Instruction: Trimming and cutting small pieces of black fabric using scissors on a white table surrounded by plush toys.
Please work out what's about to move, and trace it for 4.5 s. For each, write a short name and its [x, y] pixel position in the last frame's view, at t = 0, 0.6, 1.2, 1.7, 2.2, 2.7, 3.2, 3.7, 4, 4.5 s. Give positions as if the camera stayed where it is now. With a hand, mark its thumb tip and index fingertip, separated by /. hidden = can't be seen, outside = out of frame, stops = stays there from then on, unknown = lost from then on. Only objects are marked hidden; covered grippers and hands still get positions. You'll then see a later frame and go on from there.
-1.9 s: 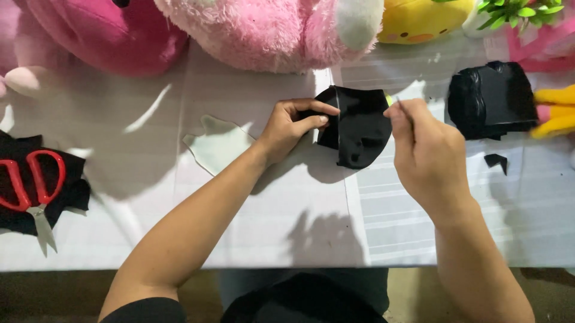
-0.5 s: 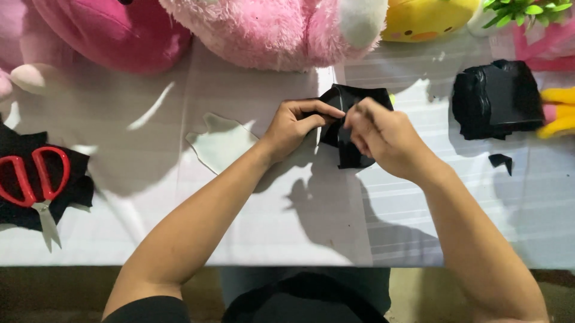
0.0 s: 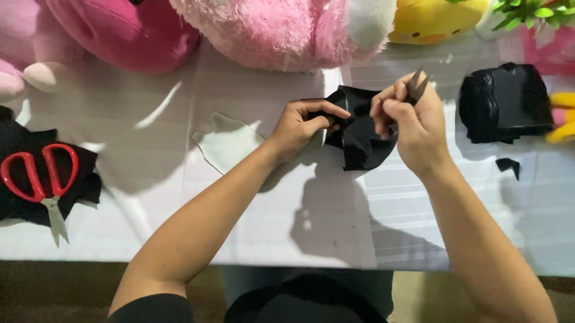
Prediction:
black fabric piece with white markings: [335, 103] [336, 104] [335, 105] [328, 99] [330, 108] [327, 98] [326, 97] [329, 100] [328, 99] [324, 93]
small black thread snips: [414, 89] [388, 127] [396, 116] [359, 131] [363, 138] [375, 139] [359, 132] [353, 138] [379, 117] [362, 124]
left hand: [331, 120]/[347, 113] [331, 122]/[347, 116] [335, 123]/[347, 117] [327, 115]/[341, 107] [332, 114]/[340, 108] [331, 114]/[343, 105] [326, 114]/[339, 114] [333, 121]/[344, 116] [333, 119]/[344, 113] [331, 112]/[339, 103]
right hand: [389, 101]/[398, 103] [378, 138]/[380, 146] [402, 126]/[414, 135] [342, 132]/[349, 125] [357, 145]/[357, 136] [375, 143]/[378, 145] [344, 130]/[352, 134] [353, 145]/[356, 141] [371, 113]/[373, 126] [369, 115]/[345, 119]

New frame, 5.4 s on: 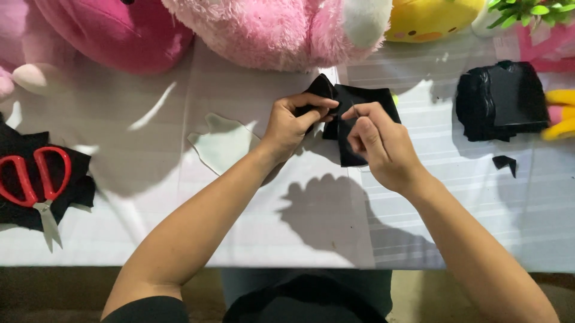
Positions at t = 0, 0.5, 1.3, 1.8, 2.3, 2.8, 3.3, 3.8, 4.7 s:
small black thread snips: [353, 135] [350, 141] [345, 143] [345, 142] [343, 139] [345, 139] [348, 137] [349, 134] [352, 134]
right hand: [363, 118]/[347, 121] [355, 123]/[330, 132] [348, 125]/[325, 129] [347, 125]/[325, 128] [347, 122]/[327, 124] [348, 123]/[331, 124] [348, 120]/[334, 123] [352, 119]/[336, 127] [350, 122]/[334, 129]

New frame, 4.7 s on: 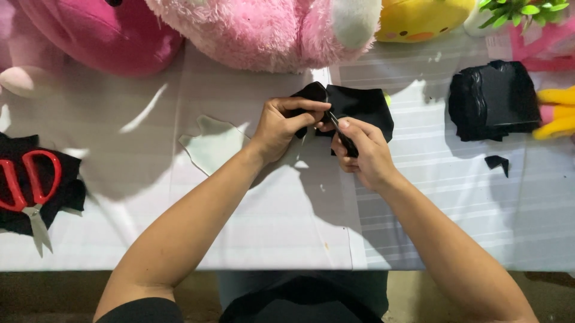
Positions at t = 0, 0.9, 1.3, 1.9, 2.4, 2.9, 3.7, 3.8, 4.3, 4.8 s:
black fabric piece with white markings: [312, 94] [312, 94] [310, 90] [318, 80] [314, 89] [311, 89] [309, 107] stops
left hand: [320, 114]/[324, 102] [316, 113]/[327, 106] [319, 111]/[326, 96] [320, 99]/[335, 85] [321, 108]/[329, 92] [320, 107]/[325, 90] [329, 114]/[328, 91] stops
right hand: [341, 123]/[325, 130] [343, 123]/[325, 128] [342, 122]/[321, 127] [344, 122]/[320, 118] [345, 123]/[324, 129] [341, 123]/[322, 130] [341, 123]/[325, 133] stops

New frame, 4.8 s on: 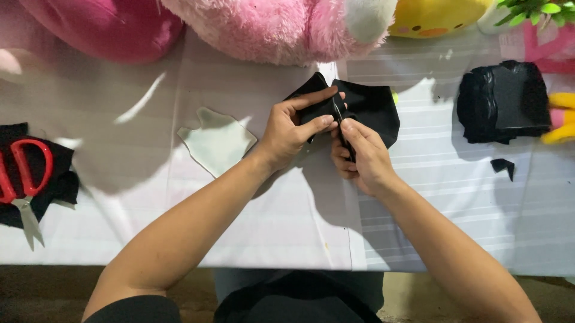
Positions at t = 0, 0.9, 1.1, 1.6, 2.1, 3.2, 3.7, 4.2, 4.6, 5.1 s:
black fabric piece with white markings: [315, 106] [316, 106] [316, 106] [317, 107] [316, 90] [311, 103] [311, 104] [313, 106] stops
left hand: [337, 117]/[336, 89] [334, 115]/[334, 88] [335, 118]/[336, 88] [335, 117]/[336, 88] [330, 103]/[337, 89] [333, 112]/[332, 84] [338, 119]/[335, 86] stops

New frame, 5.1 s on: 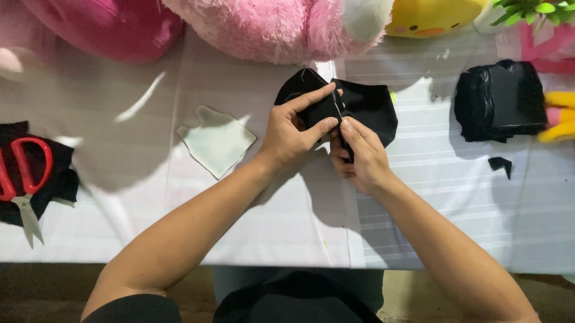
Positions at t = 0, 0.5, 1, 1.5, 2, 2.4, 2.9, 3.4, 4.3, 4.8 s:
left hand: [338, 121]/[336, 83] [325, 108]/[328, 81] [333, 116]/[324, 81] [339, 123]/[331, 84] [338, 123]/[332, 83] [337, 123]/[332, 83] [338, 123]/[333, 83] [338, 125]/[333, 84] [340, 128]/[337, 86] [330, 108]/[336, 90]
right hand: [346, 121]/[333, 135] [344, 123]/[327, 133] [348, 122]/[327, 121] [352, 120]/[336, 119] stops

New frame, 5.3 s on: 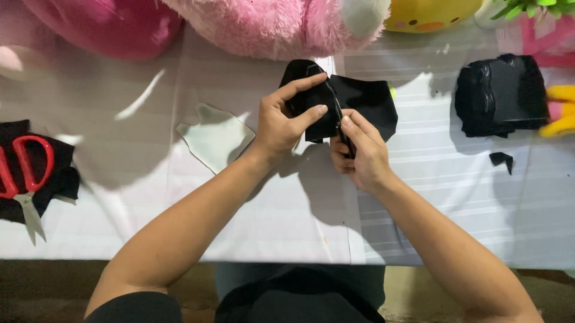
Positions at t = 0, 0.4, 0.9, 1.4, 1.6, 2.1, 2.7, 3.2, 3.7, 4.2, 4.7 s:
black fabric piece with white markings: [311, 97] [312, 98] [314, 103] [313, 104] [313, 104] [311, 103] [312, 102] [312, 103] [315, 105] stops
left hand: [326, 106]/[322, 75] [322, 99]/[322, 76] [330, 111]/[329, 85] [331, 114]/[330, 86] [329, 113]/[328, 85] [328, 112]/[327, 83] [331, 107]/[330, 79] [335, 111]/[328, 80] [337, 115]/[330, 81] [325, 104]/[324, 78] [333, 112]/[327, 83]

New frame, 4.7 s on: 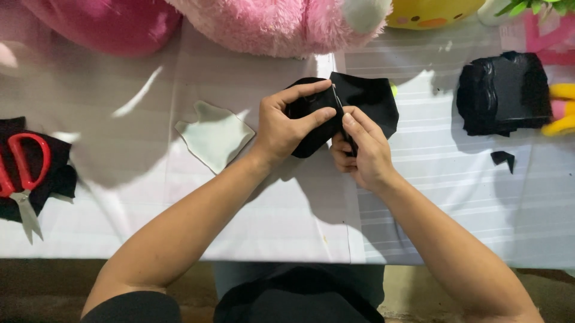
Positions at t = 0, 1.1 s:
left hand: [334, 110]/[328, 80] [327, 98]/[322, 77]

